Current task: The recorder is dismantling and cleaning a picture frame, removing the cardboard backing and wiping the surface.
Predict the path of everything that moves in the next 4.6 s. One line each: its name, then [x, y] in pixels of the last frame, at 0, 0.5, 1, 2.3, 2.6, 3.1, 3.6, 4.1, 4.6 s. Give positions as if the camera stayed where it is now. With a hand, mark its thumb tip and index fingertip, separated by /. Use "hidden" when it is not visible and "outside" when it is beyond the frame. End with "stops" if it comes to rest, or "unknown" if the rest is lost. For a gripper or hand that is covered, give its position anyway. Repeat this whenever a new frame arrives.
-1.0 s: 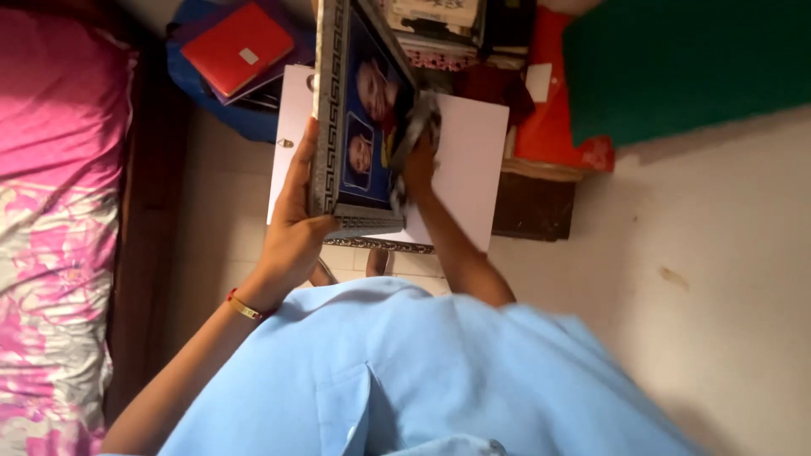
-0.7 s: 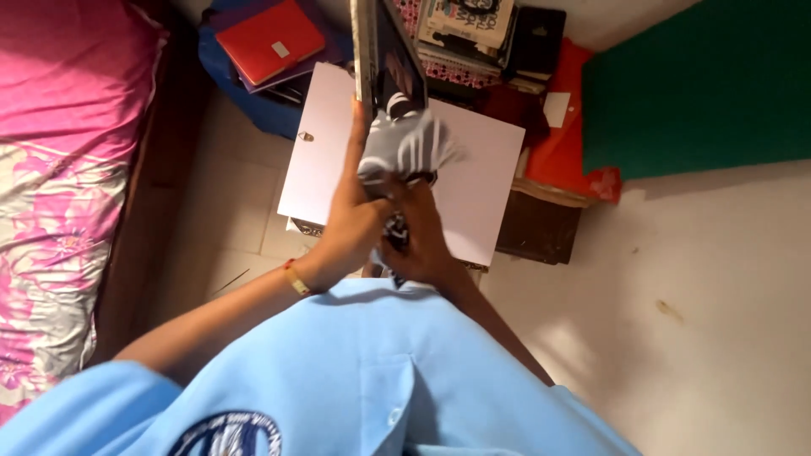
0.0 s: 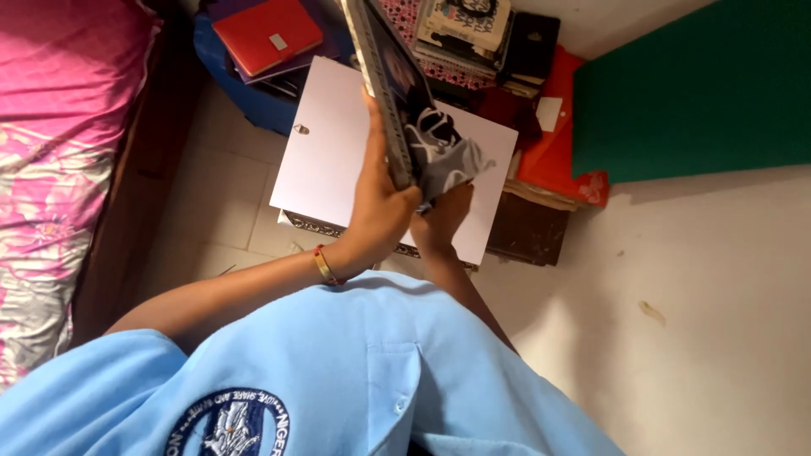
picture frame with cardboard backing: [395, 101] [420, 140] [375, 178] [341, 135] stops
black and white patterned cloth: [446, 158] [510, 190] [537, 120] [424, 128] [480, 142] [407, 123] [286, 193] [507, 149] [505, 153]
long grey frame strip: hidden hidden hidden [303, 154] [224, 171] [246, 160] [246, 167] [231, 122] [337, 105]
left hand: [411, 193]/[370, 97] [341, 165]/[278, 81] [298, 191]/[294, 196] [330, 199]/[319, 178] [255, 205]/[255, 184] [262, 201]/[268, 188] [272, 187]/[279, 186] [261, 179]/[261, 142] [357, 141]/[363, 130]
right hand: [406, 186]/[433, 162] [511, 160]/[548, 147] [547, 97]/[601, 75] [437, 134]/[468, 113] [436, 139]/[450, 117] [391, 181]/[368, 164] [307, 188]/[281, 171] [515, 159]/[521, 136] [392, 158]/[409, 126]

